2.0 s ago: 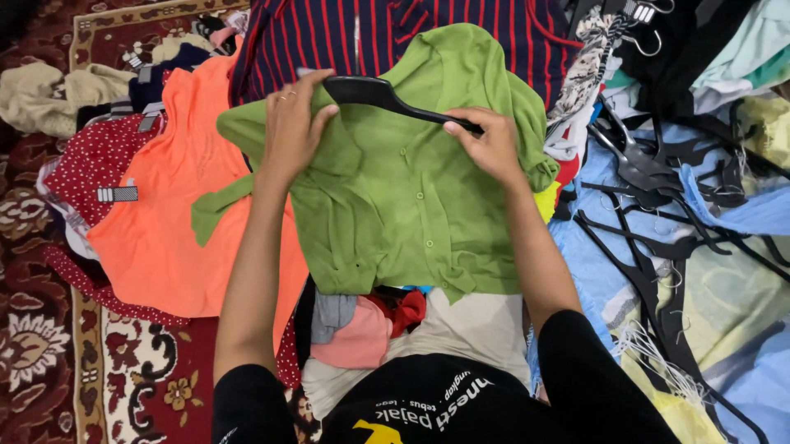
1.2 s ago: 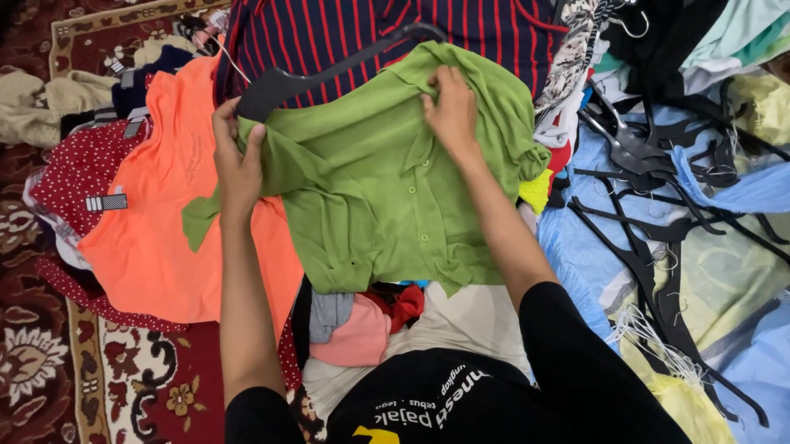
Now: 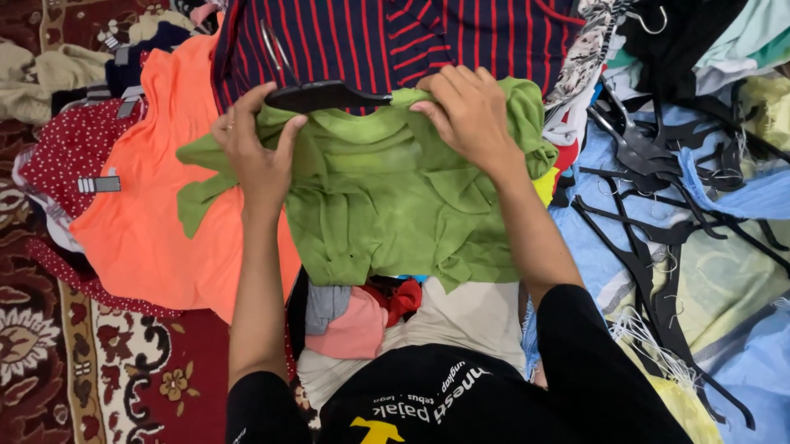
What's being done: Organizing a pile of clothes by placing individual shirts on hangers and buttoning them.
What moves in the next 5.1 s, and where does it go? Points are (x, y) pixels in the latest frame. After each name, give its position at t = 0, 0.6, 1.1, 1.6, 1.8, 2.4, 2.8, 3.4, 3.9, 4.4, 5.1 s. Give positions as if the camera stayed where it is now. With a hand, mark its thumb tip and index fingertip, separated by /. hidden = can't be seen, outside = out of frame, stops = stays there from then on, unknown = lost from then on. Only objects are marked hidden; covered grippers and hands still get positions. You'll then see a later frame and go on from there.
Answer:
green button-up cardigan: (395, 185) (386, 156) (383, 162) (380, 164) (379, 166) (382, 167) (381, 167) (386, 168) (387, 169) (385, 168) (379, 173)
black plastic hanger: (315, 95) (366, 16) hidden hidden hidden hidden hidden hidden hidden hidden hidden
left hand: (305, 116)/(271, 87) (347, 166)/(321, 127) (351, 165)/(329, 144) (313, 168)/(296, 147) (317, 176)/(298, 149) (348, 165)/(341, 153) (362, 162)/(360, 159) (374, 169)/(369, 163) (378, 171)/(373, 166) (378, 171)/(370, 158) (353, 223)/(340, 202)
right hand: (411, 100)/(425, 87) (435, 36)/(447, 32) (441, 119)/(451, 123) (438, 158)/(441, 152) (443, 159)/(448, 143) (415, 186)/(414, 185) (379, 173)/(377, 168) (376, 166)/(379, 156) (378, 167)/(382, 159) (378, 162)/(386, 149) (389, 213)/(387, 210)

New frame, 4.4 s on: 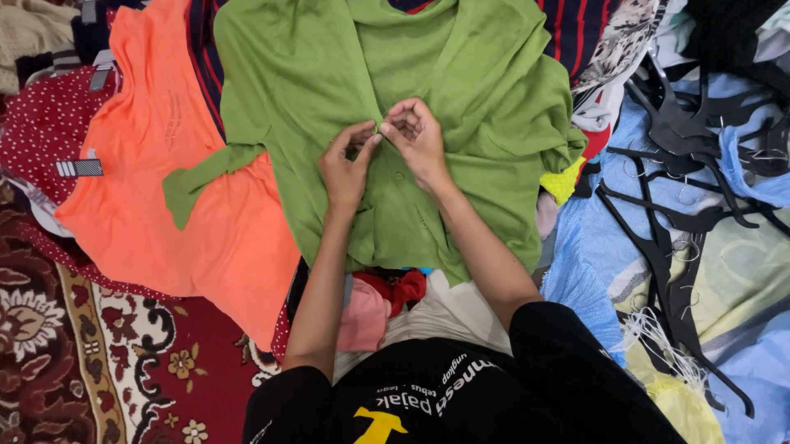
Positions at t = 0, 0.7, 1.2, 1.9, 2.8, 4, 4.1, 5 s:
green button-up cardigan: (389, 133) (382, 140) (378, 139) (382, 139) (381, 142) stops
left hand: (380, 137)/(372, 123) (353, 195)/(339, 175) (344, 188)/(347, 182) (370, 196)/(371, 187) (379, 197)/(377, 192) (380, 201)/(376, 197) (380, 201)/(375, 192) (360, 197)/(352, 171)
right hand: (380, 126)/(390, 111) (392, 185)/(390, 182) (387, 199)/(382, 191) (379, 192)/(386, 178) (383, 191)/(391, 175) (387, 192)/(411, 184) (387, 192)/(414, 187) (399, 183)/(411, 179)

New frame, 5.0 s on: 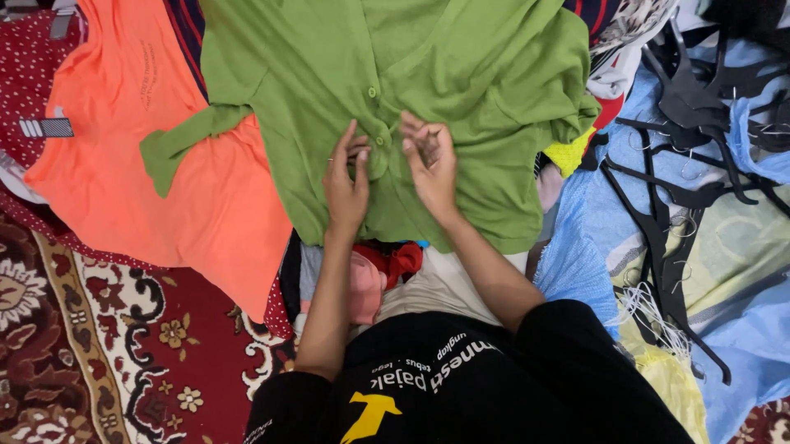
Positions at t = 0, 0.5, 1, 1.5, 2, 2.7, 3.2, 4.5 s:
left hand: (361, 153)/(353, 123) (354, 201)/(358, 183) (321, 218)/(323, 215) (356, 204)/(351, 183) (358, 194)/(357, 187) (362, 198)/(359, 167) (372, 185)/(363, 167) (380, 192)/(378, 197)
right hand: (402, 139)/(416, 136) (392, 197)/(401, 180) (397, 193)/(402, 187) (390, 193)/(389, 182) (384, 192)/(385, 194) (379, 188)/(382, 179) (380, 190)/(382, 177) (387, 182)/(416, 169)

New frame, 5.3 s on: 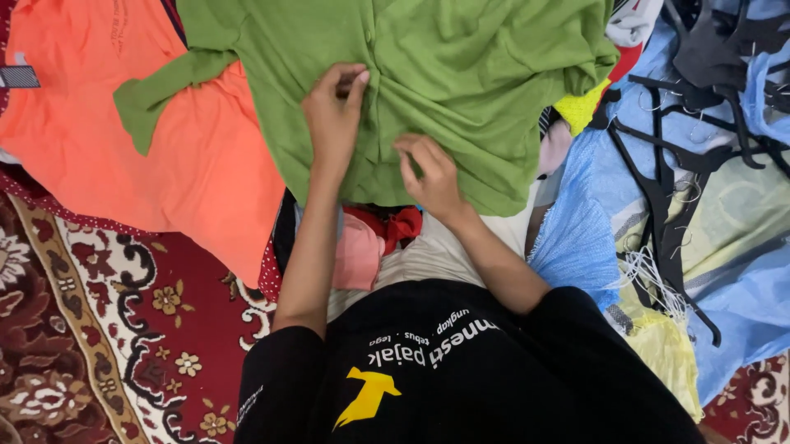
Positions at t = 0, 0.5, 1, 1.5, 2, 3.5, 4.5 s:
left hand: (365, 77)/(360, 68) (381, 134)/(369, 127) (346, 122)/(345, 123) (354, 126)/(349, 128) (363, 130)/(356, 137) (381, 148)/(377, 143) (392, 153)/(381, 146)
right hand: (402, 157)/(396, 145) (387, 158)/(390, 127) (409, 139)/(425, 165) (387, 145)/(391, 137) (402, 139)/(401, 128) (389, 148)/(393, 139) (390, 144)/(390, 148)

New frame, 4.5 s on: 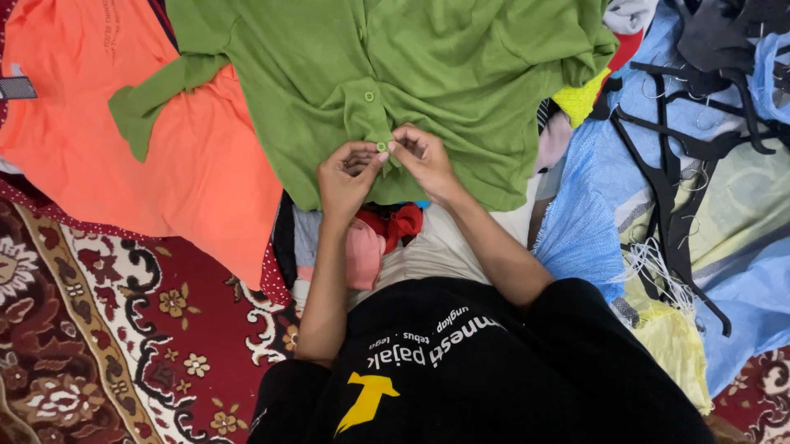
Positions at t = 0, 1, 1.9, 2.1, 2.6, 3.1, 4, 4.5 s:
green button-up cardigan: (389, 69) (398, 80) (389, 95) (401, 54) (417, 80) (406, 85) (416, 103) (417, 105)
left hand: (387, 155)/(376, 149) (224, 192)/(226, 194) (266, 70)/(211, 32) (192, 55)/(183, 49) outside outside outside outside
right hand: (385, 146)/(385, 151) (503, 119)/(495, 117) outside outside outside outside outside outside

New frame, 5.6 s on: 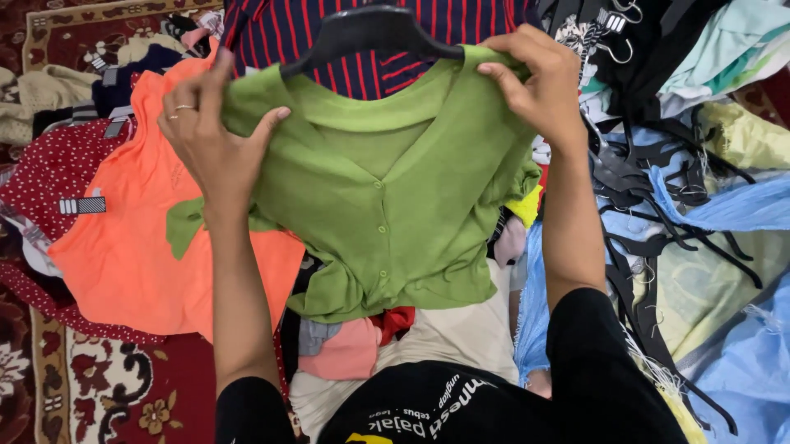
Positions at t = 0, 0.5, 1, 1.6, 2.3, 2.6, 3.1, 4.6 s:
green button-up cardigan: (385, 195) (404, 115) (364, 57) (400, 39) (397, 84) stops
neon orange shirt: (154, 228) (154, 228) (154, 228) (154, 228) (154, 228) (149, 237) (175, 255) (340, 321)
left hand: (288, 107)/(228, 56) (329, 177)/(308, 153) (177, 63)/(175, 68) (347, 107)/(332, 73) (319, 217)/(290, 192) (276, 228)/(274, 217) (293, 280)/(246, 261) (277, 335)/(280, 329)
right hand: (484, 70)/(487, 47) outside outside (555, 34)/(570, 1) (380, 120)/(378, 105) (312, 207)/(281, 193) (287, 237)/(281, 225) (335, 295)/(326, 294)

